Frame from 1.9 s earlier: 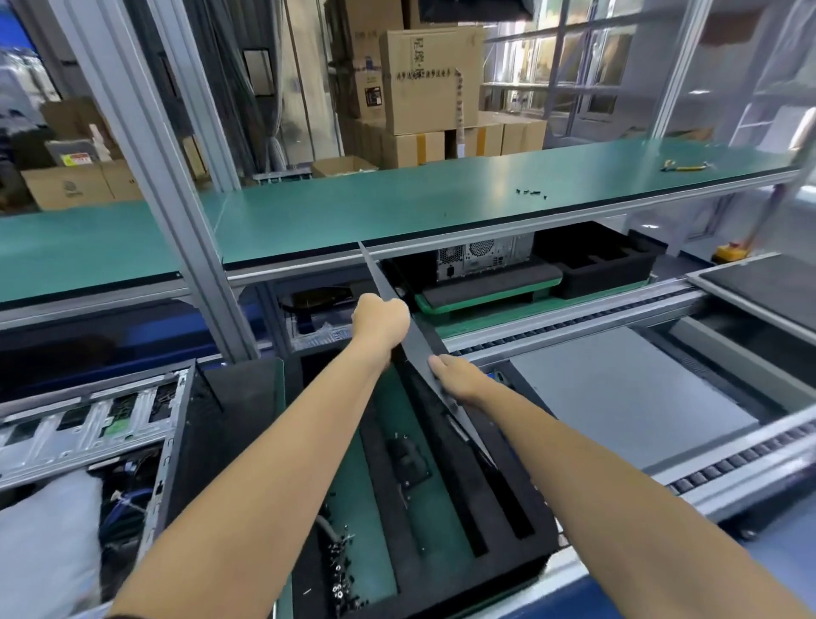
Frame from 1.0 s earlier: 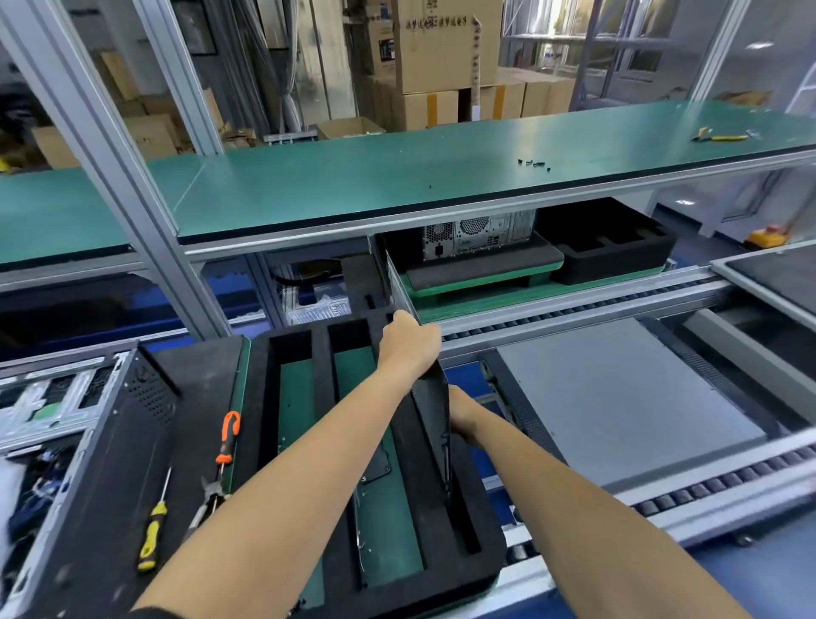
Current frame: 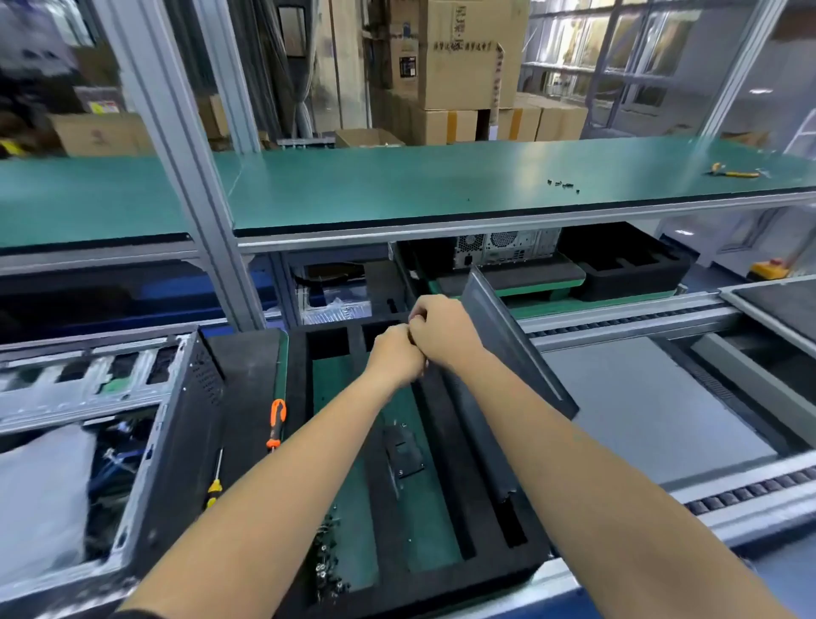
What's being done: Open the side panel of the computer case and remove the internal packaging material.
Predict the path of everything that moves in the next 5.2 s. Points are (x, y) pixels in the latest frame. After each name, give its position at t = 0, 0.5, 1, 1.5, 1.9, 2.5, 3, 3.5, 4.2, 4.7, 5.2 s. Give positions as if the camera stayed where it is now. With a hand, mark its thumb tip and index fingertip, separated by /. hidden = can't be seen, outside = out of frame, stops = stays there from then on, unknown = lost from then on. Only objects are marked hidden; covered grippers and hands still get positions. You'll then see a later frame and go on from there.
white foam packaging bag: (41, 504) (41, 504) (41, 504) (36, 514) (2, 476) outside outside outside outside hidden hidden
left hand: (413, 354)/(426, 354) (203, 413)/(204, 416) outside outside outside outside outside outside unknown
right hand: (422, 317)/(411, 327) (223, 390)/(212, 397) (5, 459)/(19, 481) (6, 502)/(32, 500) outside outside outside outside unknown

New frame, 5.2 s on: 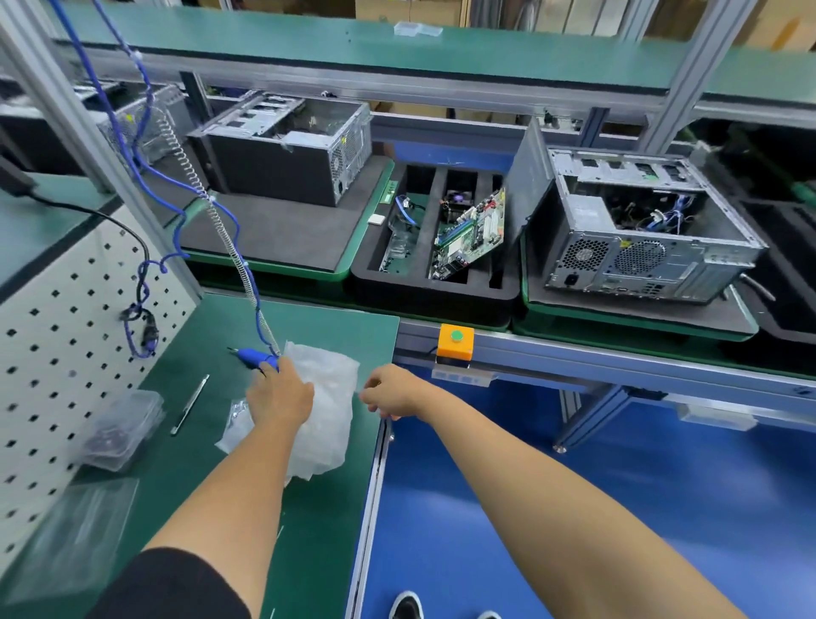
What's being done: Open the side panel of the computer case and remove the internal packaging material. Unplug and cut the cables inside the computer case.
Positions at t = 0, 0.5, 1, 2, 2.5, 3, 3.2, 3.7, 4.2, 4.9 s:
white foam packaging bag: (319, 408) (298, 400) (298, 400) hidden hidden hidden hidden hidden hidden hidden
left hand: (300, 382)/(281, 367) (366, 362)/(367, 354) (481, 326)/(481, 315) (655, 215)/(656, 207) (636, 201)/(642, 198) (698, 175)/(707, 171) (718, 179)/(724, 176) (679, 176)/(679, 163) (642, 210)/(639, 201) (637, 203)/(640, 207)
right hand: (366, 392)/(369, 401) (390, 375)/(393, 384) (496, 330)/(504, 333) (662, 205)/(667, 207) (648, 193)/(654, 196) (712, 167)/(723, 163) (731, 173)/(743, 171) (684, 164)/(702, 161) (656, 197)/(660, 199) (662, 195)/(666, 198)

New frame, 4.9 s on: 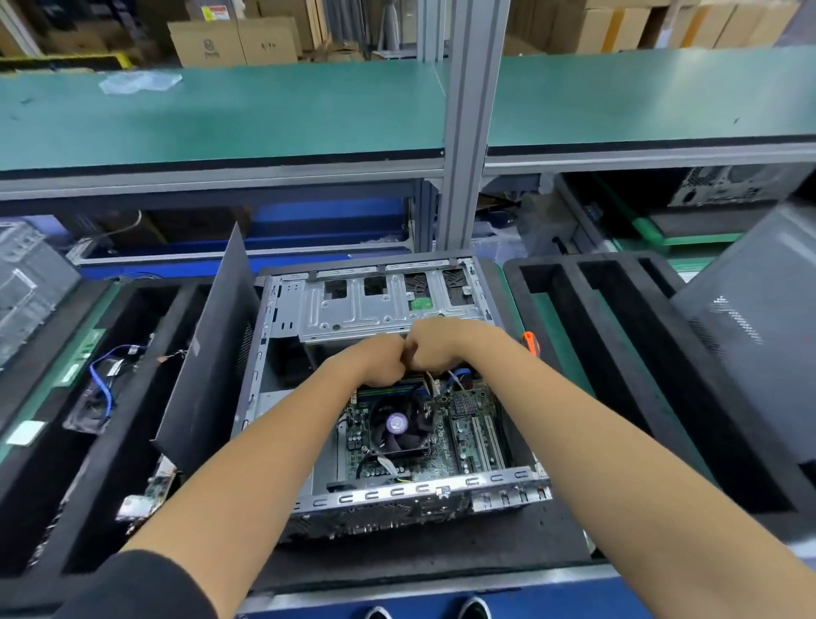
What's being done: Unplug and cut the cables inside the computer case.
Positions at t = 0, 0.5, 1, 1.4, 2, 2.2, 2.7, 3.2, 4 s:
bundle of blue and black cables: (440, 379) (457, 374) (455, 379) (453, 389) (461, 382) (463, 383) (468, 384) (454, 380) (425, 377)
left hand: (397, 364)/(400, 372) (461, 341)/(445, 361) (460, 353)/(447, 366) (456, 366)/(461, 373) (470, 342)/(457, 362) (469, 349)/(464, 362) (484, 375)/(489, 378) (469, 395)/(452, 381) (428, 364)/(414, 375)
right hand: (421, 357)/(426, 363) (472, 312)/(459, 308) (473, 320)/(451, 321) (464, 320)/(454, 322) (480, 320)/(456, 322) (471, 322)/(454, 324) (450, 325)/(458, 329) (456, 310)/(473, 326) (456, 340)/(462, 343)

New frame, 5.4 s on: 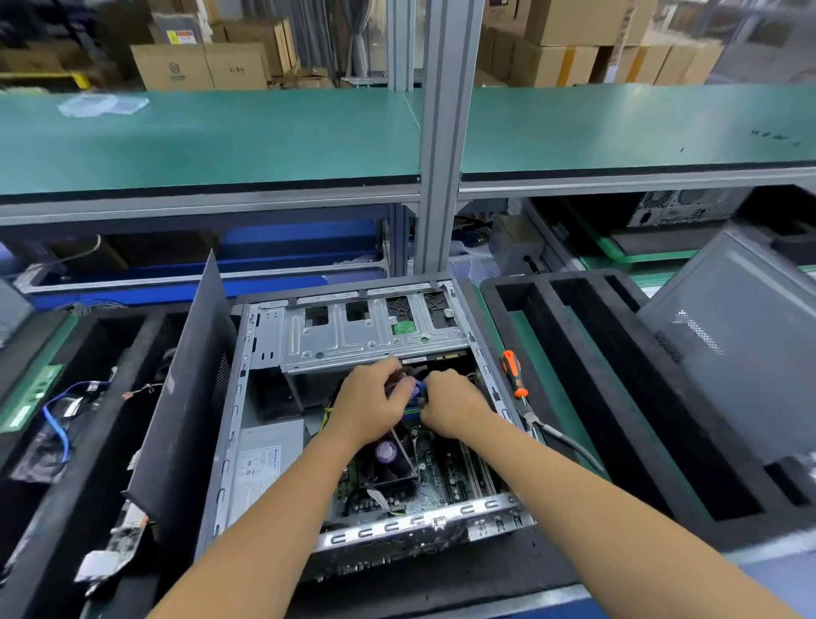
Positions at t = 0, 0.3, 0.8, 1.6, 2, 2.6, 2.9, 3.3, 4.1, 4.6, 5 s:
bundle of blue and black cables: (413, 391) (390, 395) (348, 421) (292, 418) (358, 465) (352, 451) (349, 454) (346, 458) (345, 456) (346, 452) (348, 440)
left hand: (410, 378)/(393, 388) (378, 371)/(380, 384) (358, 368)/(340, 387) (346, 376)/(352, 380) (390, 407)/(379, 414) (354, 375)/(339, 396) (358, 378)/(347, 398) (366, 382)/(354, 400) (365, 378)/(356, 396) (364, 376)/(356, 393) (364, 364)/(354, 385)
right hand: (426, 402)/(431, 399) (440, 440)/(432, 432) (382, 437)/(362, 403) (380, 421)/(397, 415) (388, 396)/(387, 390) (395, 388)/(410, 403) (399, 387)/(417, 404) (397, 385)/(398, 380) (396, 389)/(399, 384) (397, 390)/(397, 381) (371, 405)/(387, 371)

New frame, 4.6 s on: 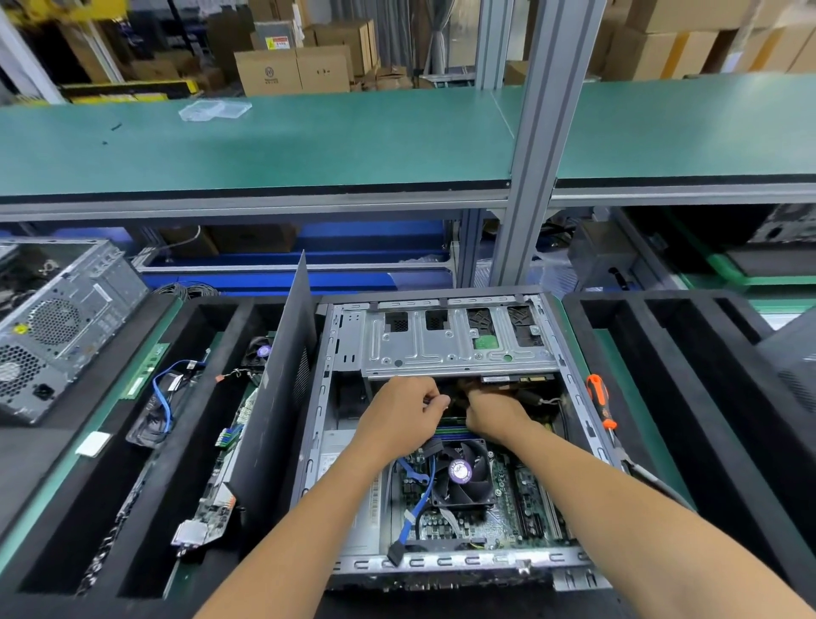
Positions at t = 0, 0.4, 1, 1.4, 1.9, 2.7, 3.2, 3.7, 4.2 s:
bundle of blue and black cables: (422, 468) (423, 454) (431, 371) (425, 356) (464, 304) (524, 304) (628, 355) (630, 365) (612, 328)
grey-handled cutting pliers: (636, 471) (636, 471) (636, 471) (636, 471) (636, 471) (636, 471) (636, 471) (629, 466) (730, 333)
left hand: (445, 392)/(435, 408) (447, 380)/(436, 401) (463, 286)/(468, 306) (419, 287)/(426, 293) (438, 240)/(456, 257) (529, 276)/(542, 287) (624, 325)/(629, 334) (625, 334)/(632, 342) (606, 290)/(616, 303)
right hand: (472, 407)/(471, 396) (447, 420)/(463, 385) (456, 350)/(450, 318) (540, 302)/(526, 311) (443, 299)/(455, 304) (604, 257)/(586, 285) (653, 415)/(667, 424) (659, 479)/(656, 465) (696, 339)/(723, 349)

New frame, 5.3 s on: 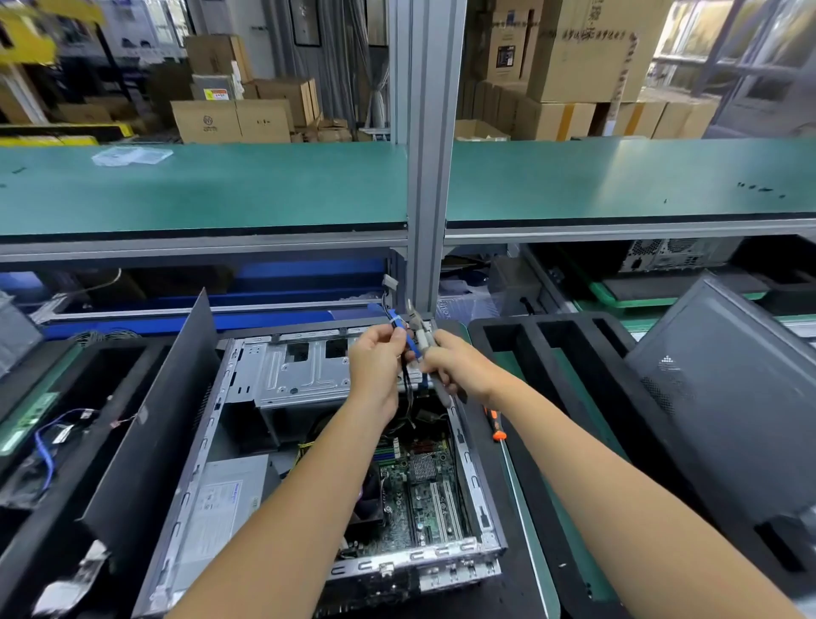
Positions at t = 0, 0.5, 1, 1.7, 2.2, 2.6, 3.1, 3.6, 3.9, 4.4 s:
bundle of blue and black cables: (404, 334) (406, 339) (404, 330) (406, 328) (411, 332) (409, 331) (412, 330) (390, 331) (417, 331) (450, 327)
grey-handled cutting pliers: (425, 341) (434, 349) (431, 343) (428, 349) (424, 353) (426, 350) (436, 352) (455, 352) (468, 327) (488, 310)
left hand: (402, 332)/(408, 329) (405, 336)/(409, 329) (403, 329)/(407, 325) (399, 331)/(407, 327) (402, 334)/(411, 325) (405, 336)/(412, 327) (409, 337)/(416, 328) (376, 343)/(392, 343) (410, 331)/(425, 323) (443, 330)/(460, 322)
right hand: (417, 365)/(420, 356) (449, 348)/(410, 371) (451, 342)/(411, 362) (431, 349)/(407, 362) (426, 345)/(408, 368) (414, 342)/(419, 377) (417, 351)/(435, 378) (438, 357)/(465, 381) (441, 334)/(450, 348) (454, 328)/(458, 321)

